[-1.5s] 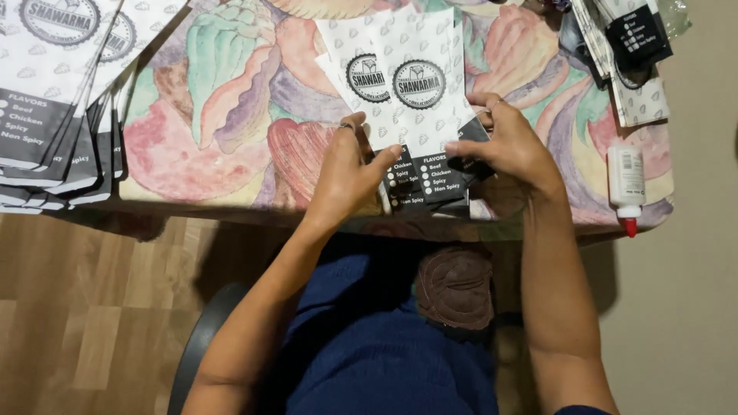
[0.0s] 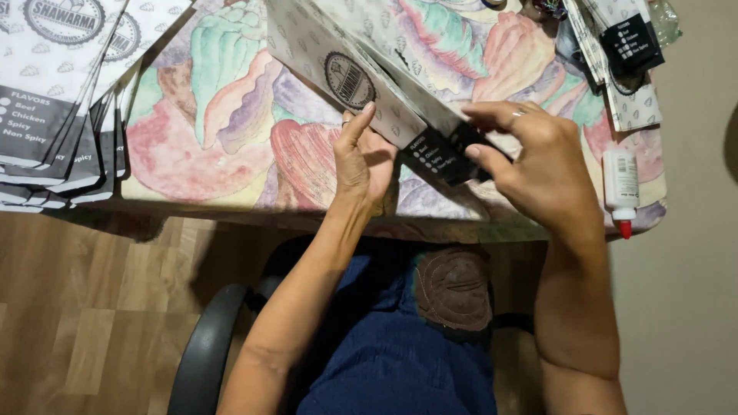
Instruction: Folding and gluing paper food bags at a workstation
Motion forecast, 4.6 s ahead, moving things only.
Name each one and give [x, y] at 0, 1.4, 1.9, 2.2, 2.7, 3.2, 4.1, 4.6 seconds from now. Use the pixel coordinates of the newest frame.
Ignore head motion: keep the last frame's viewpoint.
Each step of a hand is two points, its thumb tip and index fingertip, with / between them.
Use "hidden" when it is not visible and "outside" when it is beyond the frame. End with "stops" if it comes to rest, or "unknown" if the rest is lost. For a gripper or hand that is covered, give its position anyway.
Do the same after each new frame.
stack of folded black-and-white shawarma paper bags: [375, 92] [406, 127] [409, 136] [408, 134] [409, 121] [406, 122] [411, 138] [405, 137]
left hand: [374, 112]/[352, 116] [349, 130]/[329, 82] [360, 136]/[331, 70] [361, 136]/[331, 69] [351, 137]/[334, 77] [347, 141]/[340, 81] [351, 133]/[338, 78] [348, 121]/[332, 79]
right hand: [469, 153]/[460, 110] [475, 168]/[532, 121] [519, 152]/[527, 145] [521, 155]/[531, 154] [511, 149]/[511, 143] [517, 150]/[520, 141] [516, 152]/[526, 142] [509, 143]/[512, 132]

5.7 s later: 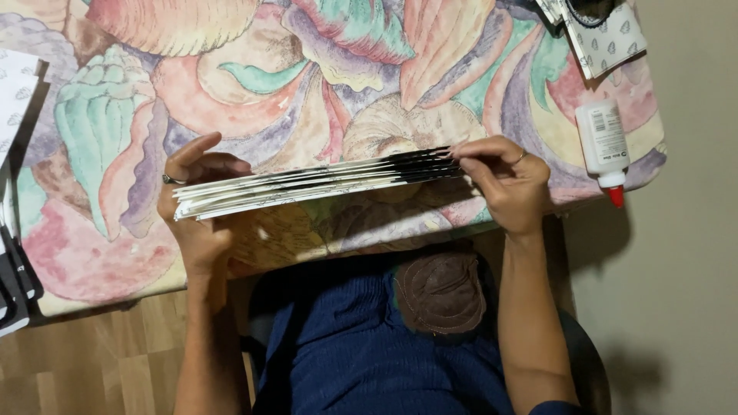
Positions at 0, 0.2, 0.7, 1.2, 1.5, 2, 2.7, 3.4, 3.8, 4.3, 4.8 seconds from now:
stack of folded black-and-white shawarma paper bags: [316, 183] [316, 189] [318, 184] [316, 185] [316, 179] [317, 176] [318, 173] stops
left hand: [262, 189]/[215, 139] [263, 207]/[211, 138] [259, 197]/[212, 137] [257, 194]/[213, 136] [263, 189]/[214, 134] stops
right hand: [458, 159]/[459, 151] [452, 165]/[455, 157] [458, 156]/[458, 152] [452, 161]/[457, 142] [453, 158]/[453, 137] [452, 153]/[450, 146] [469, 155]/[466, 150] [457, 157]/[458, 141] [457, 174]/[466, 161] [449, 177]/[457, 170] [458, 161]/[458, 155]

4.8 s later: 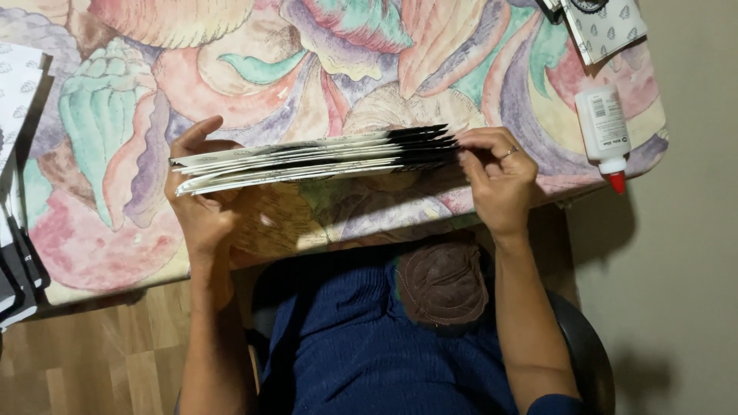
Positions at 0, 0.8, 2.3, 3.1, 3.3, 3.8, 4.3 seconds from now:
stack of folded black-and-white shawarma paper bags: [316, 159] [317, 160] [331, 176] [399, 233] [441, 317] [561, 414] [554, 406]
left hand: [265, 178]/[213, 121] [266, 178]/[218, 129] [285, 184]/[238, 130] [277, 235]/[217, 136] outside/[446, 263] outside [547, 403]/[536, 399]
right hand: [457, 149]/[457, 144] [432, 181]/[468, 106] [437, 173]/[460, 108] [529, 230]/[570, 185] [553, 338]/[598, 294] outside outside/[609, 411]

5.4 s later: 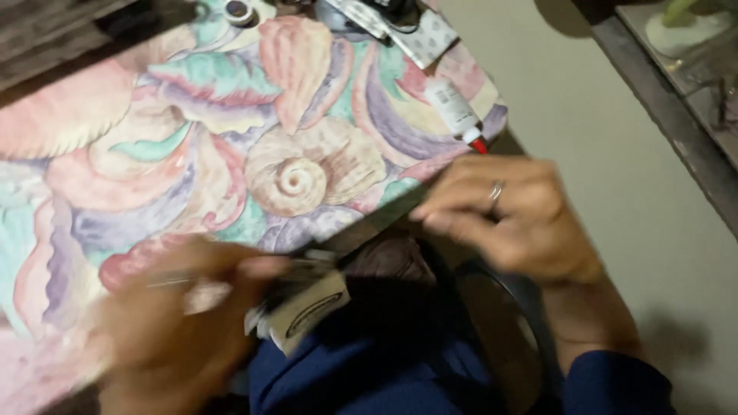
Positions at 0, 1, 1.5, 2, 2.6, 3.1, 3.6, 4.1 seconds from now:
stack of folded black-and-white shawarma paper bags: [294, 297] [299, 229] [303, 175] [241, 161] outside outside stops
left hand: [278, 248]/[260, 263] [266, 218]/[245, 218] [277, 259]/[231, 189] [189, 201]/[141, 156] [61, 191]/[11, 173] [350, 275]/[350, 261] [368, 280]/[367, 281] [353, 291]/[361, 270]
right hand: [410, 236]/[410, 222] [320, 196]/[319, 189] [377, 115]/[334, 81] [309, 144]/[304, 100] [383, 10]/outside [391, 75]/[391, 60] [386, 277]/[379, 263] [389, 267]/[381, 262]

